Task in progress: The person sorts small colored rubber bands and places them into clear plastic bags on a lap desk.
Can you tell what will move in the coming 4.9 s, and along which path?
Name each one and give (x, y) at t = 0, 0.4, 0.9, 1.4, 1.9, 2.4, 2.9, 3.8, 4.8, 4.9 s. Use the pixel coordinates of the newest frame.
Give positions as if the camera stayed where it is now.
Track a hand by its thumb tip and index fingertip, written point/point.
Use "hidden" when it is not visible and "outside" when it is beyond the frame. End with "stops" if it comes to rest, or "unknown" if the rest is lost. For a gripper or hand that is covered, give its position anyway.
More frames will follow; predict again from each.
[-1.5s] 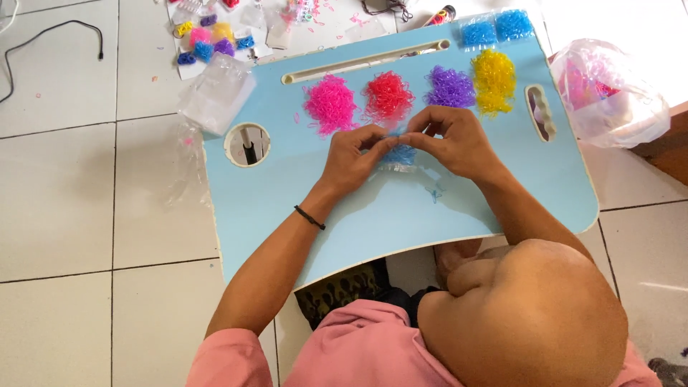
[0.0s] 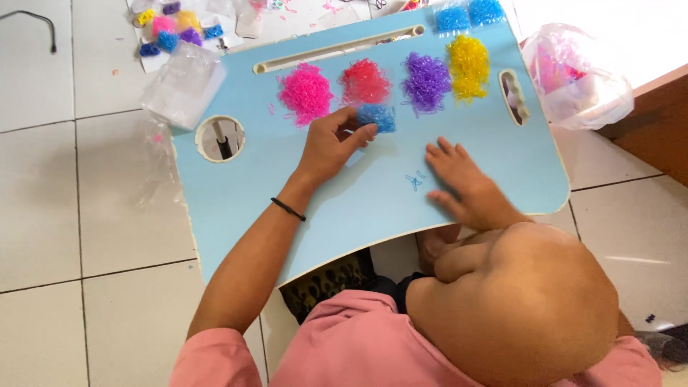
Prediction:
small bag of blue rubber bands: (376, 118) (377, 120) (375, 120) (384, 130) (387, 139) (386, 135) (350, 100) (377, 133) (374, 139) (376, 141)
left hand: (375, 130)/(372, 124) (376, 132)/(372, 126) (377, 131)/(371, 128) (381, 144)/(379, 136) (381, 150)/(382, 142) (380, 147)/(377, 137) (352, 111)/(347, 108) (371, 130)/(372, 130) (364, 122)/(364, 112) (364, 123)/(366, 113)
right hand: (427, 195)/(425, 154) (412, 199)/(393, 178) (444, 194)/(426, 187) (462, 115)/(462, 109) (406, 116)/(392, 112) (406, 102)/(413, 101) (390, 138)/(387, 123) (387, 130)/(388, 126) (389, 124)/(390, 109) (388, 123)/(389, 112)

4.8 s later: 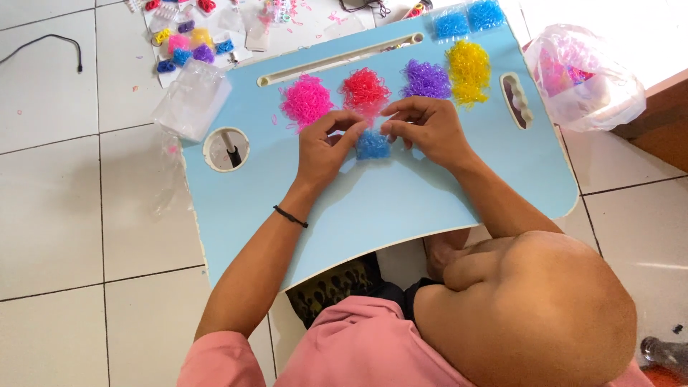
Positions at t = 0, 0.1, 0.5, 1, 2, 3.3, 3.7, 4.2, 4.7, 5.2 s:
small bag of blue rubber bands: (372, 144) (374, 145) (374, 148) (374, 150) (379, 149) (377, 145) (364, 136) (374, 142) (379, 129) (377, 151)
left hand: (361, 127)/(361, 118) (362, 129)/(363, 118) (358, 133)/(368, 130) (366, 133)/(368, 131) (369, 135)/(372, 132) (366, 129)/(368, 132) (349, 120)/(355, 126) (360, 130)/(360, 134) (372, 138)/(373, 116) (370, 140)/(374, 134)
right hand: (387, 129)/(387, 114) (386, 128)/(387, 116) (397, 120)/(389, 118) (385, 137)/(383, 129) (394, 133)/(391, 131) (391, 129)/(392, 128) (409, 115)/(408, 113) (392, 129)/(391, 124) (385, 129)/(388, 128) (383, 133)/(385, 123)

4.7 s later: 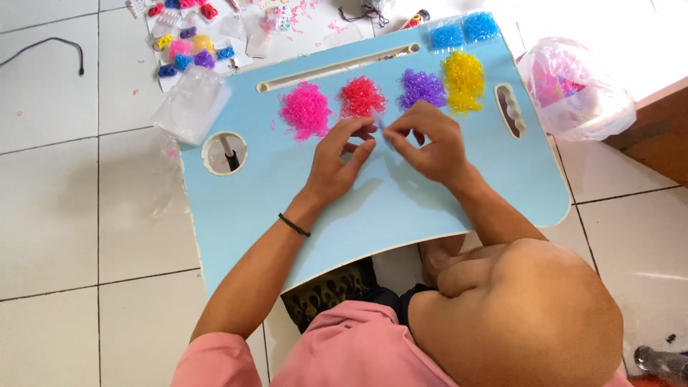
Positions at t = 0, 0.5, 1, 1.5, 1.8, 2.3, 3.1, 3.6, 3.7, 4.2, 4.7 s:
small bag of blue rubber bands: (380, 131) (377, 153) (379, 150) (458, 87) (484, 14) (481, 29) stops
left hand: (373, 141)/(374, 119) (370, 143)/(374, 137) (370, 139)/(370, 135) (351, 131)/(351, 131) (355, 134)/(353, 135) (355, 135)/(353, 136) (347, 130)/(346, 121) (215, 110)/(212, 101) (147, 139)/(139, 129) (197, 225)/(196, 204) (199, 222)/(194, 227)
right hand: (386, 132)/(388, 131) (383, 136)/(386, 126) (389, 135)/(389, 131) (480, 63)/(479, 59) outside outside/(506, 4) (354, 188)/(379, 196) (359, 179)/(378, 190) (359, 179)/(377, 190) (364, 174)/(383, 186) (370, 170)/(388, 183)

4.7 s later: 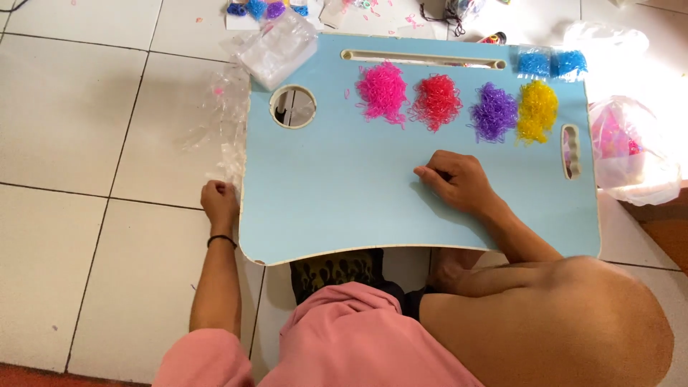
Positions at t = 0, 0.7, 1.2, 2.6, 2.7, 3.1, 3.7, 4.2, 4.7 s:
small clear plastic bag: (222, 178) (203, 150) (229, 185) (179, 145) (174, 129) (356, 135) (417, 174) (406, 175) (418, 169)
left hand: (232, 185)/(226, 188) (202, 151)/(200, 157) (227, 190)/(226, 181) (165, 157)/(163, 155) (156, 146)/(152, 145) (324, 133)/(323, 122) (417, 154)/(405, 136) (415, 164)/(411, 157) (425, 184)/(424, 148)
right hand: (419, 165)/(432, 182) (415, 167)/(426, 182) (406, 167)/(418, 180) (413, 172)/(424, 178) (413, 173)/(425, 179) (411, 181)/(414, 171) (433, 157)/(438, 169) (430, 155)/(440, 143) (427, 171)/(421, 171)

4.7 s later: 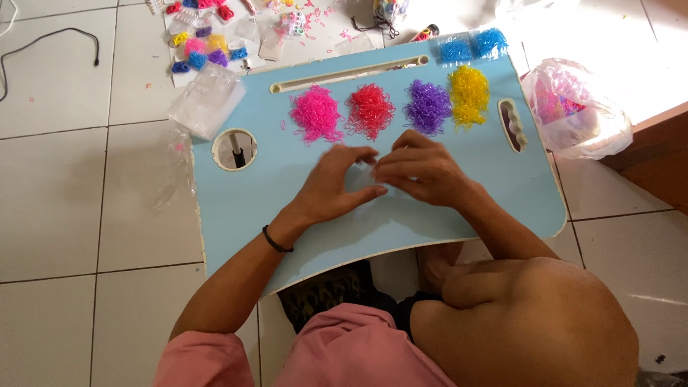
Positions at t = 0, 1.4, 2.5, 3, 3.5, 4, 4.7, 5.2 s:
small clear plastic bag: (372, 175) (371, 178) (372, 193) (373, 194) (378, 197) (357, 170) (331, 155) (336, 157)
left hand: (382, 189)/(375, 153) (369, 194)/(374, 175) (377, 200)/(375, 185) (377, 200)/(375, 189) (377, 204)/(377, 190) (366, 172)/(360, 162) (354, 156)/(343, 137) (360, 164)/(352, 147)
right hand: (380, 175)/(374, 177) (364, 222)/(372, 206) (338, 103)/(335, 93) (309, 115)/(312, 101) (326, 113)/(321, 103) (323, 98)/(322, 89) (335, 136)/(331, 130) (342, 124)/(336, 117)

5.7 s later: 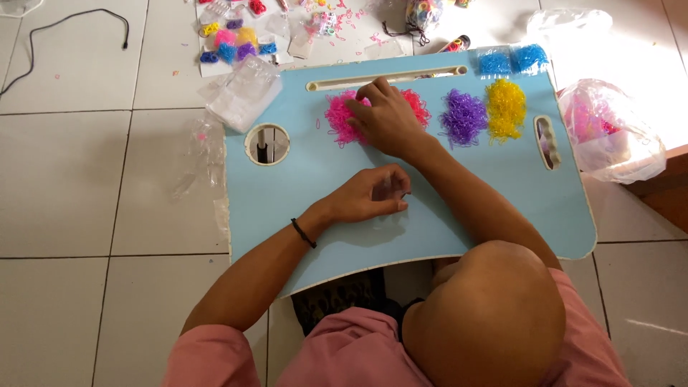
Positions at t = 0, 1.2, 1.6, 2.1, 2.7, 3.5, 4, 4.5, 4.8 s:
small clear plastic bag: (389, 198) (362, 152) (363, 151) (363, 156) (362, 156) (367, 166) (383, 178) (387, 204) (385, 206)
left hand: (403, 206)/(404, 193) (377, 154)/(372, 143) (380, 152)/(373, 141) (386, 159)/(379, 145) (386, 160)/(378, 144) (387, 171)/(390, 157) (391, 183)/(402, 175) (393, 207)/(405, 202) (393, 207)/(405, 204)
right hand: (348, 117)/(348, 106) (367, 98)/(365, 93) (375, 141)/(373, 137) (376, 148)/(369, 146) (378, 149)/(370, 146) (375, 154)/(366, 151) (377, 144)/(380, 148) (362, 120)/(365, 111) (361, 109)/(363, 108)

